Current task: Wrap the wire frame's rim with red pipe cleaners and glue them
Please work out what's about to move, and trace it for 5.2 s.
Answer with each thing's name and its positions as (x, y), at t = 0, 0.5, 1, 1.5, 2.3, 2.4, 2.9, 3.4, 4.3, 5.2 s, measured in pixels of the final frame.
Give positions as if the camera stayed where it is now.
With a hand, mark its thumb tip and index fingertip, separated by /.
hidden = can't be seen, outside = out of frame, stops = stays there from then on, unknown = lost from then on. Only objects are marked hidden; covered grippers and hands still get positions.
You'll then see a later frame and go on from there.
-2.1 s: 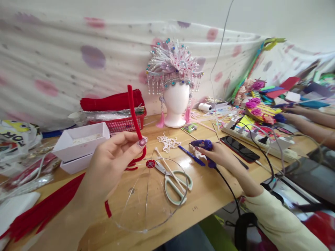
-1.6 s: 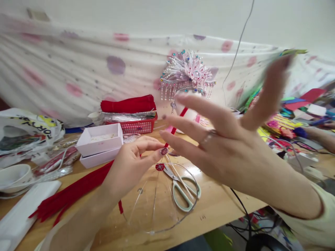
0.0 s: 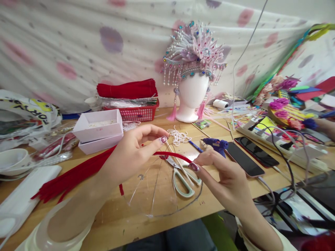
wire dome frame with red pipe cleaner trim: (161, 177) (167, 172) (158, 180) (146, 188) (141, 190) (141, 191) (138, 199) (141, 204) (143, 198) (138, 191)
left hand: (166, 140)/(168, 138) (158, 131)/(159, 131) (161, 157)/(160, 144) (153, 156)/(155, 151) (151, 161)/(151, 155) (152, 161)/(152, 155) (153, 166)/(154, 162) (153, 169)/(156, 167) (151, 171)/(154, 160) (149, 165)/(155, 162)
right hand: (195, 166)/(195, 170) (200, 150)/(200, 159) (194, 145)/(197, 156) (169, 148)/(172, 155) (168, 157)/(173, 164) (168, 157)/(172, 163) (167, 160)/(163, 164) (161, 165)/(168, 168) (160, 166)/(169, 168) (166, 164)/(170, 171)

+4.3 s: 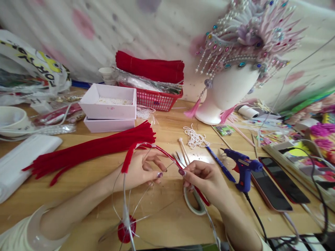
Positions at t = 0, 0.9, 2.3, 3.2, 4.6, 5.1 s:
wire dome frame with red pipe cleaner trim: (149, 208) (149, 205) (151, 209) (149, 213) (133, 219) (140, 215)
left hand: (164, 176)/(168, 161) (165, 171)/(174, 169) (164, 176)/(172, 164) (169, 185)/(175, 175) (164, 185)/(171, 166) (165, 190)/(174, 167)
right hand: (177, 174)/(185, 178) (189, 176)/(191, 185) (191, 177)/(190, 182) (189, 178)/(186, 171) (202, 162)/(187, 172) (226, 147)/(223, 168)

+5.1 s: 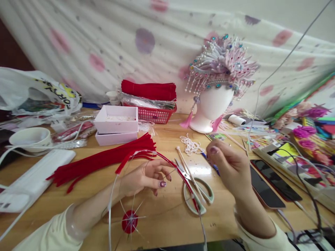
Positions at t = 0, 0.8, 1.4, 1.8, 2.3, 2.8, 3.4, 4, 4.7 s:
wire dome frame with red pipe cleaner trim: (147, 209) (154, 206) (150, 205) (150, 206) (153, 199) (149, 200) (148, 197) (147, 203) (142, 207)
wooden stick with glue-coated tips: (190, 174) (190, 174) (190, 174) (190, 172) (211, 164) (203, 153) (201, 154) (198, 153) (196, 154)
left hand: (166, 186)/(173, 168) (165, 183)/(173, 164) (163, 179)/(170, 162) (164, 181)/(169, 163) (163, 179)/(167, 163) (164, 179)/(168, 166) (165, 181)/(168, 167) (165, 184)/(167, 169) (165, 190)/(172, 177)
right hand: (207, 146)/(209, 164) (176, 150)/(175, 158) unknown

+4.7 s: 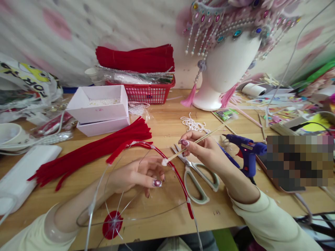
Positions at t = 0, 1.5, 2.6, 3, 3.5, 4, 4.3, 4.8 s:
wooden stick with glue-coated tips: (198, 141) (206, 142) (202, 139) (201, 140) (199, 139) (197, 138) (196, 142) (202, 138)
left hand: (159, 187)/(169, 168) (158, 190)/(169, 171) (155, 180)/(168, 164) (156, 178)/(168, 163) (156, 180)/(168, 164) (158, 180)/(169, 164) (157, 178)/(167, 161) (154, 177)/(166, 161)
right hand: (182, 142)/(180, 144) (194, 149)/(192, 148) (189, 145)/(190, 148) (190, 146)/(192, 150) (186, 141)/(190, 149) (184, 137)/(192, 152) (182, 139)/(197, 157) (188, 138)/(194, 148)

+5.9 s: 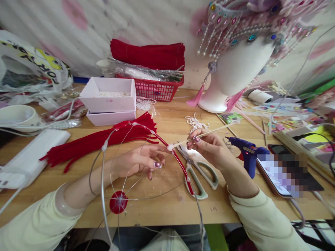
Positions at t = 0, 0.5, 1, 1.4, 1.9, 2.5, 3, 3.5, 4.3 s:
wire dome frame with red pipe cleaner trim: (140, 188) (145, 188) (147, 186) (146, 185) (144, 175) (149, 178) (119, 182) (107, 178) (148, 178)
wooden stick with glue-coated tips: (202, 135) (209, 136) (213, 138) (217, 138) (222, 159) (219, 166) (232, 99) (174, 132) (174, 132)
left hand: (158, 168)/(171, 153) (159, 165)/(168, 149) (159, 164)/(168, 149) (159, 163)/(167, 147) (157, 158)/(165, 144) (161, 161)/(166, 145) (149, 154)/(161, 139) (148, 153)/(160, 143) (155, 156)/(164, 139)
right hand: (194, 140)/(191, 139) (204, 136)/(199, 141) (197, 142)/(194, 145) (195, 142)/(194, 142) (198, 149)/(187, 153) (212, 158)/(198, 167) (237, 95)/(224, 84) (201, 121)/(180, 118) (172, 151)/(170, 142)

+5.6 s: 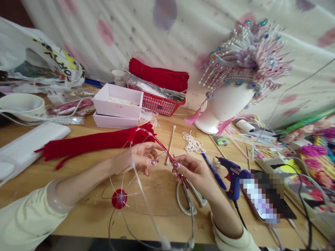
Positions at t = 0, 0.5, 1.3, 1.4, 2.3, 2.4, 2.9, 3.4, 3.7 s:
wire dome frame with red pipe cleaner trim: (147, 188) (153, 141) (186, 127) (186, 128) (174, 133) (177, 134) (175, 128) (180, 130) (185, 123)
left hand: (156, 164)/(163, 152) (153, 151)/(161, 145) (150, 140)/(157, 142) (150, 139)/(155, 141) (157, 158)/(159, 161) (158, 160)/(156, 165) (157, 156)/(152, 162) (171, 156)/(172, 152) (210, 146)/(213, 145)
right hand: (174, 163)/(171, 163) (187, 172)/(183, 154) (204, 147)/(194, 152) (205, 147)/(195, 152) unknown

